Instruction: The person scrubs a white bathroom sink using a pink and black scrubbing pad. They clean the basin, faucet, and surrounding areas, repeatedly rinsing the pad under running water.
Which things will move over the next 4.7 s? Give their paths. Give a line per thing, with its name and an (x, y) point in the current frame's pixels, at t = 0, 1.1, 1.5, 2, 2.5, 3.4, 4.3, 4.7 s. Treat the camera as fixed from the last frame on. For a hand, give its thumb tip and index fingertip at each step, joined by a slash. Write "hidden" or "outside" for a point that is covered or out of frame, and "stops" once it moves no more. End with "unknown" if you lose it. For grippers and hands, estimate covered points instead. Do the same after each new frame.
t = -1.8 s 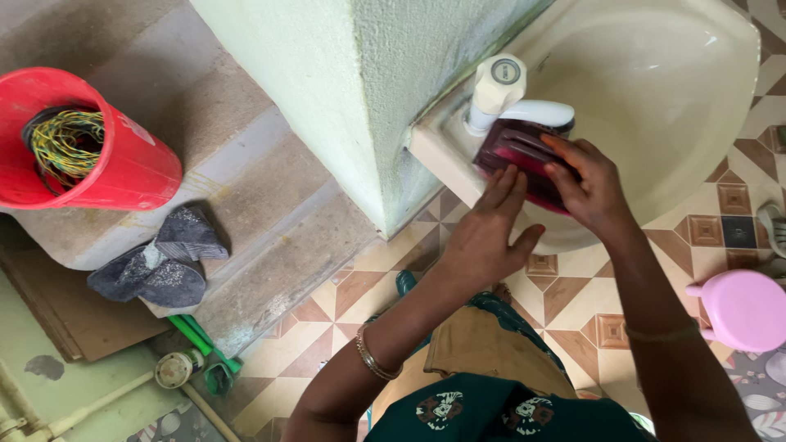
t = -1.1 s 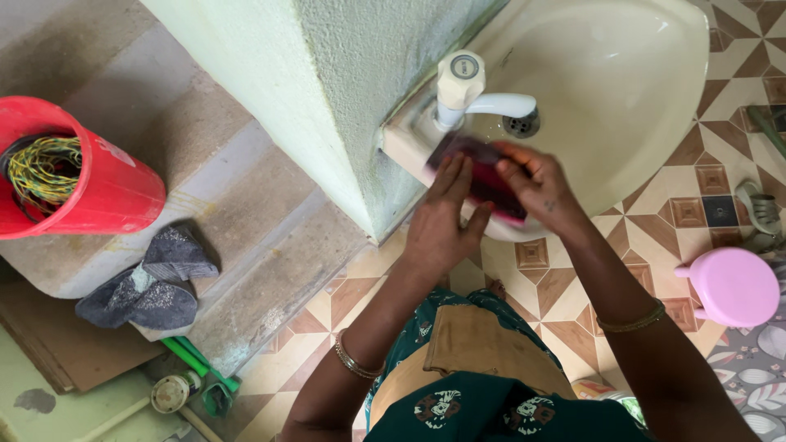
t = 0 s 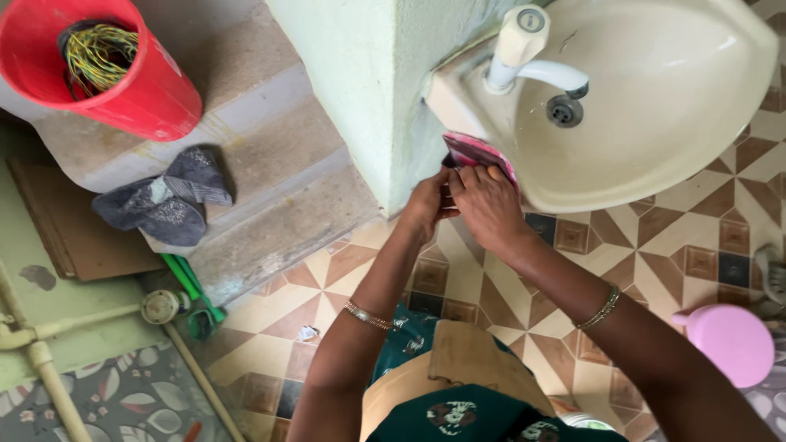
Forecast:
pink and black scrubbing pad: (478, 158) (455, 131) (497, 181) (491, 148) (495, 165) (480, 127) (461, 122) (467, 129)
left hand: (443, 168)/(463, 179) (416, 137)/(429, 144) (456, 194)/(469, 177) (468, 193)/(475, 132) (454, 190)/(465, 140) (403, 139)/(415, 106) (426, 153)/(441, 120) (405, 133)/(420, 104)
right hand: (466, 193)/(458, 175) (432, 165)/(430, 134) (475, 206)/(471, 175) (464, 169)/(490, 144) (475, 178)/(500, 154) (492, 112)/(500, 90) (475, 111)/(487, 87) (476, 119)/(485, 88)

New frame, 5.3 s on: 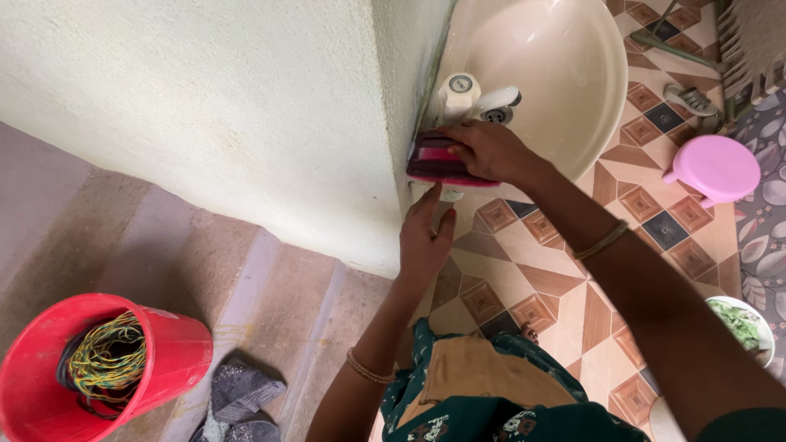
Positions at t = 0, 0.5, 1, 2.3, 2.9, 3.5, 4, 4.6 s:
pink and black scrubbing pad: (452, 161) (468, 164) (488, 170) (527, 171) (569, 169) (546, 183) (536, 166) (463, 179)
left hand: (450, 212)/(438, 181) (446, 207)/(435, 180) (454, 208)/(443, 176) (440, 214)/(440, 194) (466, 214)/(467, 191) (508, 206)/(503, 165) (501, 185)/(499, 146) (442, 173)/(436, 142)
right hand: (455, 151)/(442, 127) (475, 155)/(461, 132) (492, 166)/(469, 137) (524, 157)/(514, 134) (565, 150)/(562, 132) (530, 213)/(536, 195) (537, 167)/(533, 147) (458, 211)/(446, 201)

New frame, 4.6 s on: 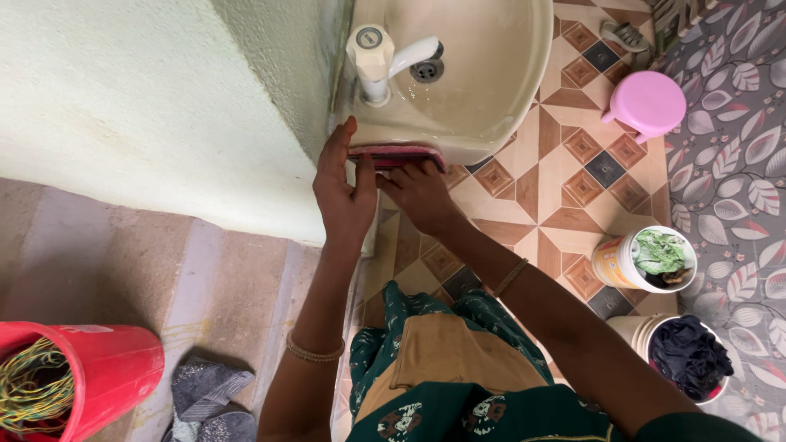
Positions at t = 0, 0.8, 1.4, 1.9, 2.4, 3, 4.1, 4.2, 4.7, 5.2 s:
pink and black scrubbing pad: (397, 158) (519, 119) (476, 132) (463, 129) (508, 99) (481, 127) (516, 62) (512, 71) (521, 72) (524, 40)
left hand: (362, 158)/(351, 123) (438, 159)/(437, 125) (377, 139)/(367, 109) (372, 150)/(357, 127) (470, 116)/(454, 85) (471, 85)/(454, 52) (517, 107)/(519, 90) (514, 120)/(517, 98) (551, 113)/(547, 85) (563, 90)/(540, 60)
right hand: (395, 193)/(381, 184) (519, 112)/(520, 87) (476, 109)/(468, 94) (451, 112)/(438, 98) (516, 84)/(493, 64) (499, 149)/(489, 136) (544, 78)/(549, 51) (540, 76)/(541, 64) (537, 70)/(525, 60) (542, 47)/(537, 26)

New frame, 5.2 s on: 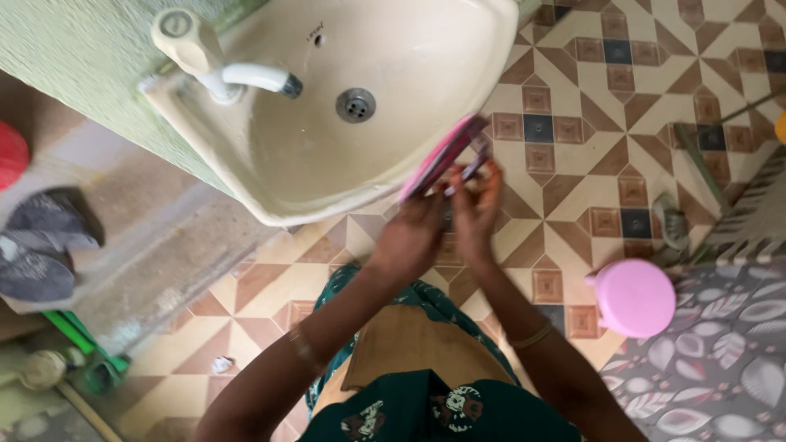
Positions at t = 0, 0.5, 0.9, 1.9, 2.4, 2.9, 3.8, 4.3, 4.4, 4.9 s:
pink and black scrubbing pad: (447, 160) (494, 113) (479, 121) (356, 200) (456, 121) (487, 95) (520, 79) (481, 128) (471, 147) (483, 126)
left hand: (436, 233)/(437, 189) (500, 204)/(497, 153) (497, 231)/(475, 180) (344, 204)/(342, 181) (408, 207)/(405, 182) (459, 214)/(462, 190) (515, 135)/(517, 90) (506, 89)/(484, 72) stops
right hand: (457, 180)/(480, 160) (503, 126)/(517, 103) (494, 130)/(493, 102) (335, 185)/(325, 176) (474, 138)/(470, 118) (494, 110)/(500, 96) (531, 78)/(512, 73) (469, 105)/(450, 113) (469, 117)/(451, 121) (487, 98)/(470, 94)

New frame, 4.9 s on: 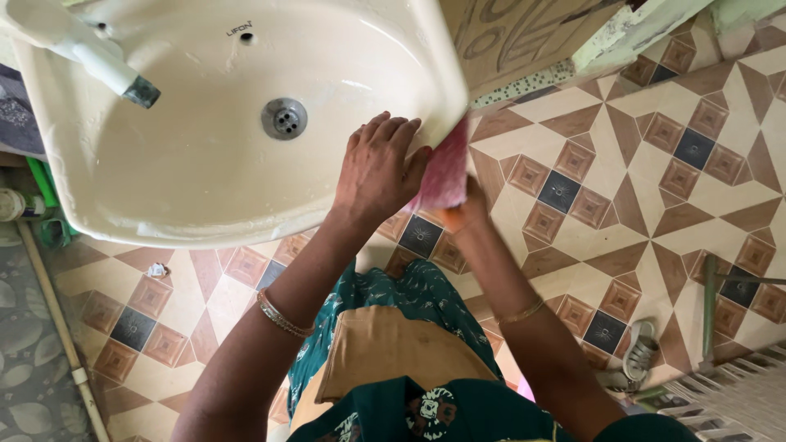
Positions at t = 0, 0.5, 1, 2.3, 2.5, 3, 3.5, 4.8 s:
pink and black scrubbing pad: (441, 168) (471, 116) (439, 33) outside outside (478, 19) (439, 23) outside
left hand: (424, 148)/(412, 120) (424, 143)/(412, 113) (414, 143)/(377, 68) outside outside (509, 2)/outside (490, 54)/(473, 38) (508, 41)/(473, 11)
right hand: (460, 139)/(443, 125) (495, 107)/(477, 91) (438, 21)/outside outside outside (502, 36)/(494, 32) (465, 37)/(453, 47) (454, 28)/(443, 14)

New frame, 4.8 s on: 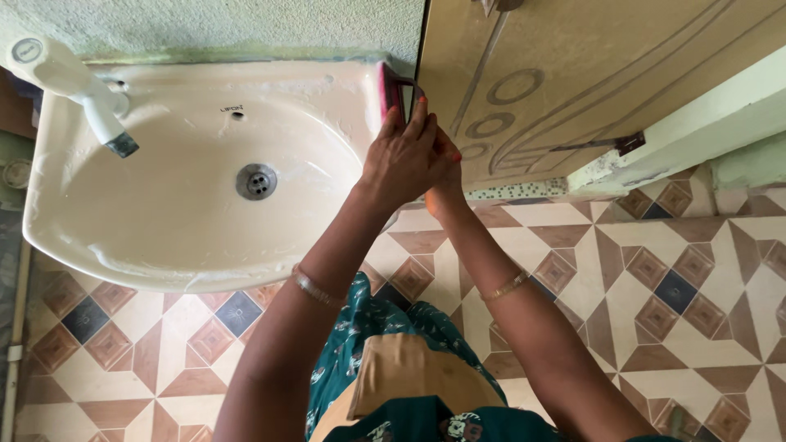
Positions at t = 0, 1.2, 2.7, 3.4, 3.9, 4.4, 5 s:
pink and black scrubbing pad: (395, 101) (385, 243) (272, 276) (286, 268) (268, 285) (213, 282) (172, 277)
left hand: (459, 161)/(438, 131) (342, 316)/(357, 284) (204, 227)/(212, 209) (193, 244)/(202, 226) (160, 238)/(169, 220) (76, 258)/(77, 238) (74, 319)/(72, 300)
right hand: (425, 138)/(422, 124) (384, 267)/(374, 254) (272, 301)/(295, 283) (299, 277)/(286, 277) (277, 286)/(269, 292) (219, 276)/(209, 287) (177, 262)/(153, 267)

